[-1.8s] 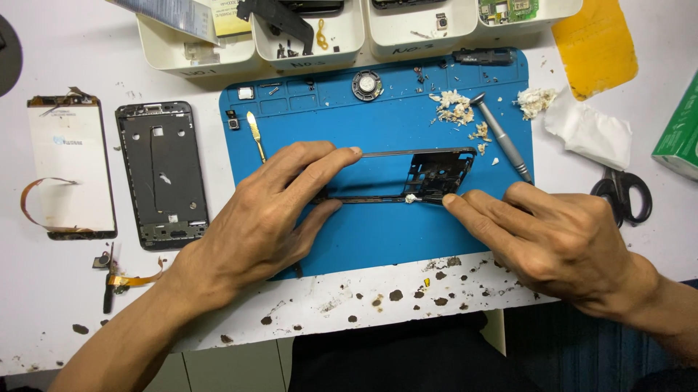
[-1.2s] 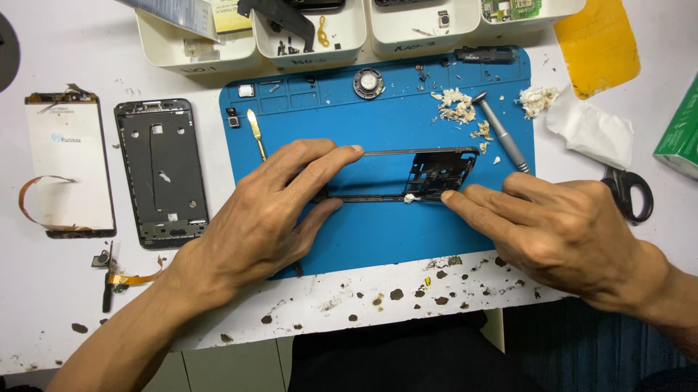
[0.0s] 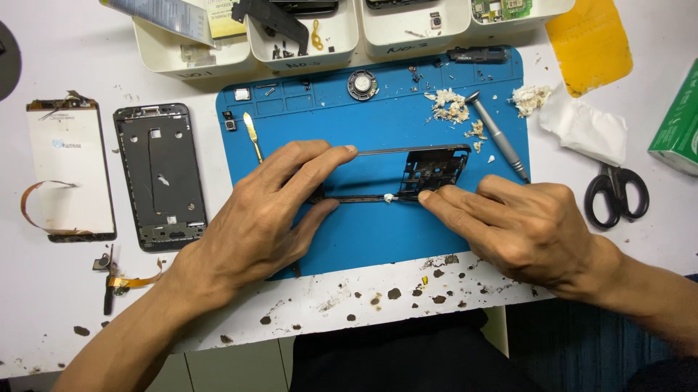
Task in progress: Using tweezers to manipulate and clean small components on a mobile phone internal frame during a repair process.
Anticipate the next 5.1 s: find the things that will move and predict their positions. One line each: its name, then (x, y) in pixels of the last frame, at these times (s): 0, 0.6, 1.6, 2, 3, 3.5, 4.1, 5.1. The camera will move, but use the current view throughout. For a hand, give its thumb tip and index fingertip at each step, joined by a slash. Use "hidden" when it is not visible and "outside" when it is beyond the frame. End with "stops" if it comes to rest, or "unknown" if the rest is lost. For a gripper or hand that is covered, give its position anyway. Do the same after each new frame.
black tweezers: (445, 203) (438, 201) (476, 205) (496, 208) (503, 206) (511, 210) (534, 239) (527, 219)
small white tissue wad: (388, 197) (381, 198) (417, 197) (434, 196) (435, 196) stops
right hand: (449, 201)/(426, 193) (443, 200)/(418, 194) (487, 210)/(458, 196) (511, 208)/(478, 199) (511, 214)/(479, 199) (511, 230)/(486, 201) (513, 255)/(513, 219) (490, 226)/(489, 203)

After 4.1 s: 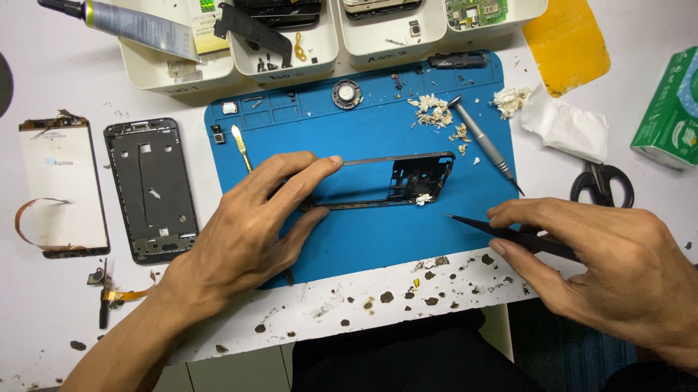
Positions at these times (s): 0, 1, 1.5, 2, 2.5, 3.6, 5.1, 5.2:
black tweezers: (517, 237) (507, 218) (507, 222) (513, 208) (512, 182) (477, 254) (492, 229) (490, 225)
right hand: (498, 255)/(496, 219) (472, 227)/(470, 205) (473, 228)/(472, 203) (475, 219)/(478, 198) (487, 186)/(484, 176) (463, 274)/(453, 248) (485, 232)/(475, 221) (483, 227)/(474, 215)

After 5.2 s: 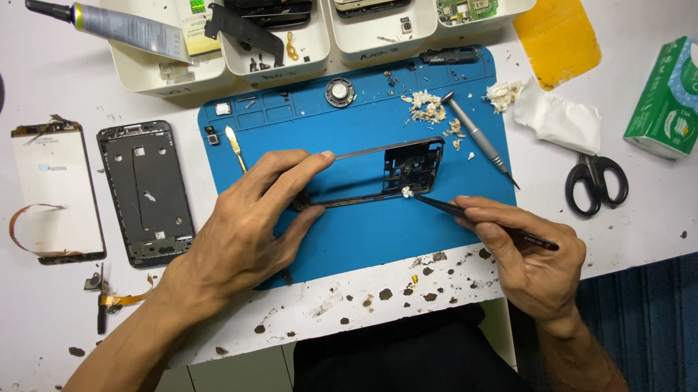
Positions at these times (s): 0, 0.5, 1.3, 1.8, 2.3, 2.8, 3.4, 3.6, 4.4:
black tweezers: (484, 221) (491, 223) (524, 214) (474, 235) (491, 232) (481, 243) (472, 245) stops
small white tissue wad: (407, 192) (413, 189) (434, 210) (387, 235) hidden hidden (373, 221) (371, 222) (374, 229)
left hand: (320, 204)/(326, 156) (319, 208)/(324, 146) (317, 214)/(318, 138) (381, 251)/(385, 239) (374, 240)/(372, 233) (362, 224)/(376, 213) (367, 232)/(376, 213) (369, 233)/(372, 220) (364, 232)/(363, 196)
right hand: (477, 223)/(469, 212) (482, 224)/(477, 216) (541, 217)/(528, 204) (486, 241)/(476, 224) (505, 244)/(502, 210) (495, 254)/(493, 223) (480, 253)/(482, 225) (480, 253)/(481, 224) (476, 256)/(484, 240)

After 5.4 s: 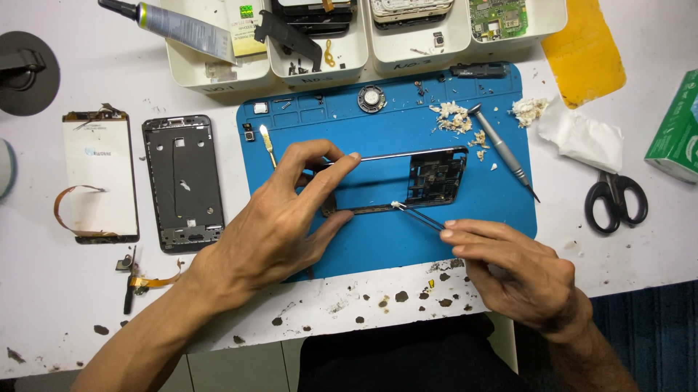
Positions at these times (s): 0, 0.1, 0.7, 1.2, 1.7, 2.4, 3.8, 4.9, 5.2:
black tweezers: (458, 235) (459, 228) (462, 211) (450, 208) (448, 204) (449, 205) (442, 205) (436, 208) (448, 209)
small white tissue wad: (397, 205) (395, 203) (396, 206) (387, 207) (384, 205) (387, 205) (381, 205) (376, 203) (389, 204)
right hand: (458, 253)/(455, 246) (461, 240)/(457, 231) (467, 208)/(454, 203) (463, 218)/(443, 206) (464, 212)/(438, 201) (468, 212)/(442, 200) (460, 214)/(434, 202) (451, 215)/(427, 204) (467, 219)/(440, 205)

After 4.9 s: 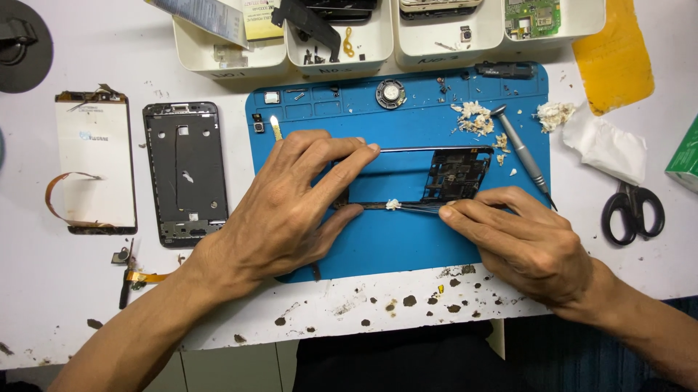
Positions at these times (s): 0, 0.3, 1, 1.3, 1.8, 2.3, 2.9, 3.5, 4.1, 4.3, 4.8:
black tweezers: (456, 211) (469, 213) (464, 212) (465, 211) (461, 209) (458, 208) (472, 210) (470, 210) (479, 215) (481, 216) (474, 210)
small white tissue wad: (393, 204) (405, 205) (399, 207) (401, 205) (399, 206) (392, 207) (402, 208) (403, 208) (408, 207) stops
right hand: (471, 220)/(448, 207) (487, 224)/(460, 209) (489, 228)/(451, 208) (492, 226)/(454, 203) (486, 218)/(451, 200) (480, 218)/(445, 204) (484, 224)/(459, 204) (491, 220)/(456, 203) (484, 234)/(471, 202) (478, 234)/(462, 198) (468, 228)/(451, 196)

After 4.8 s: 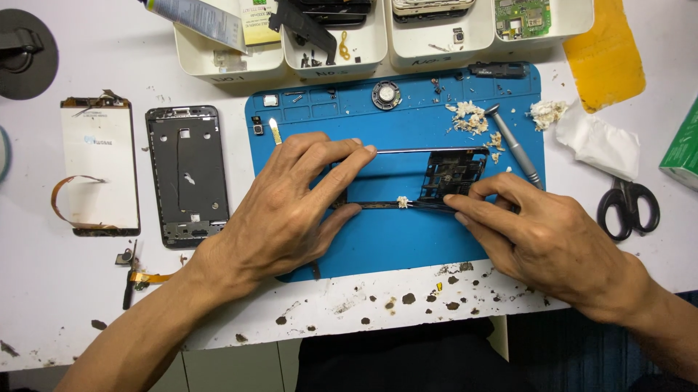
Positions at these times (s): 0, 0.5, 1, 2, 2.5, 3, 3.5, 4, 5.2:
black tweezers: (469, 207) (459, 209) (460, 207) (459, 206) (464, 206) (467, 208) (461, 208) (469, 207) (468, 225)
right hand: (464, 225)/(447, 194) (455, 216)/(440, 198) (459, 218)/(442, 197) (474, 210)/(447, 200) (477, 210)/(452, 199) (483, 212)/(454, 204) (483, 210)/(447, 205) (487, 212)/(457, 205) (474, 240)/(455, 215)

